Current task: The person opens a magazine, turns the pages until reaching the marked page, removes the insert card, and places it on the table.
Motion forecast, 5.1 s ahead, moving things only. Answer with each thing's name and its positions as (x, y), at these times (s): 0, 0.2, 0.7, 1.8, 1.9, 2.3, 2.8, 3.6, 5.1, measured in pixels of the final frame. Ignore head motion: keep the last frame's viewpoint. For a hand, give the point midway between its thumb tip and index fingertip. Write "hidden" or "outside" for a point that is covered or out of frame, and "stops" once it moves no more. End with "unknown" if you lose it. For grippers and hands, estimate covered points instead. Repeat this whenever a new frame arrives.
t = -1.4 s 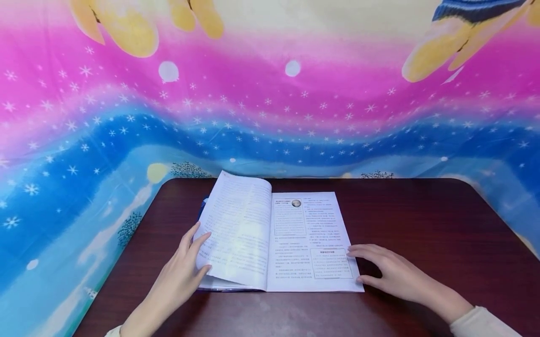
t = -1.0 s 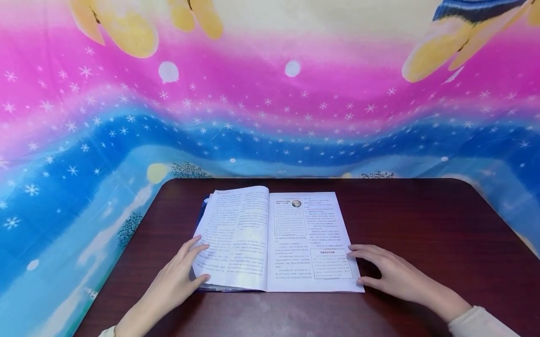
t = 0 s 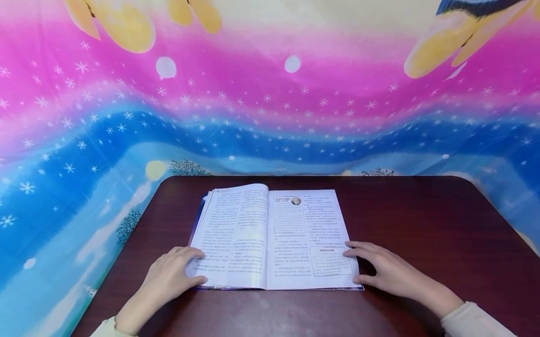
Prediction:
left hand: (206, 270) (207, 270) (212, 269) (289, 254) (295, 252) (311, 243) (304, 234) (267, 226) (202, 250)
right hand: (352, 270) (352, 267) (350, 262) (333, 237) (329, 235) (317, 230) (312, 225) (339, 232) (357, 260)

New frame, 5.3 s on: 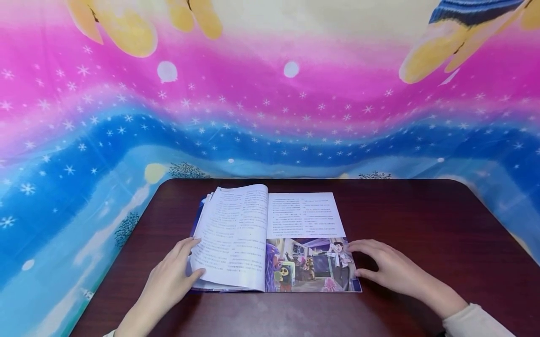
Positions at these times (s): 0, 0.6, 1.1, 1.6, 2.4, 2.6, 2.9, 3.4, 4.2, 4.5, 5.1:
left hand: (203, 257) (203, 270) (203, 271) (203, 272) (218, 266) (229, 262) (246, 255) (282, 250) (310, 248) (308, 243) (285, 228)
right hand: (352, 262) (351, 266) (350, 271) (348, 268) (348, 260) (347, 256) (345, 252) (340, 245) (323, 235) (318, 234) (330, 220)

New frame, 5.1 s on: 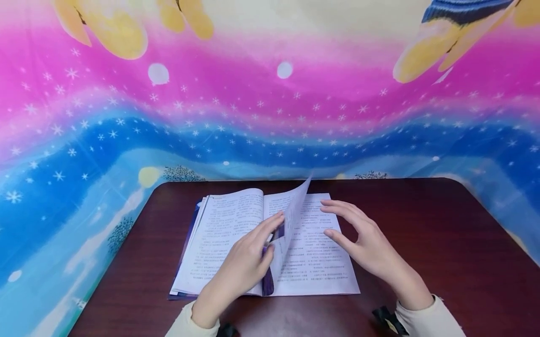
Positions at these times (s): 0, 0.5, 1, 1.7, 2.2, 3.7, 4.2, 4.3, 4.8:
left hand: (281, 231) (248, 231) (218, 241) (199, 258) (196, 270) (196, 276) (209, 268) (216, 265) (252, 255)
right hand: (327, 222) (337, 227) (346, 235) (352, 250) (353, 261) (347, 266) (345, 254) (345, 251) (335, 240)

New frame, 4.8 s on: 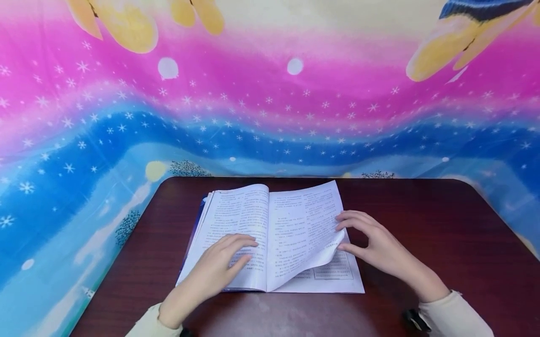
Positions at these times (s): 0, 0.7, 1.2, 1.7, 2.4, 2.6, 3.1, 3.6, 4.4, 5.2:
left hand: (257, 252) (312, 245) (302, 239) (261, 225) (210, 245) (205, 248) (201, 264) (204, 270) stops
right hand: (341, 240) (320, 228) (318, 223) (327, 224) (348, 239) (353, 246) (357, 263) (357, 266) (328, 236) (308, 218)

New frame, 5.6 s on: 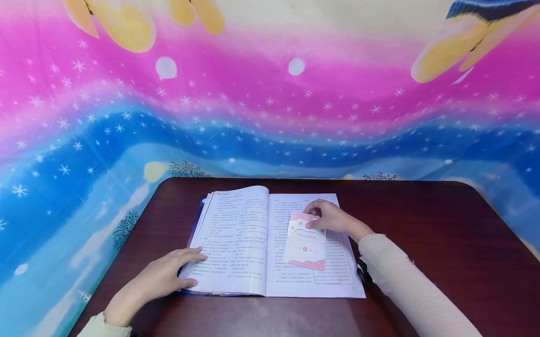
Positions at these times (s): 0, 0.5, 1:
pink and white insert card: (305, 241) (329, 237) (373, 239)
right hand: (308, 221) (328, 208) (366, 211)

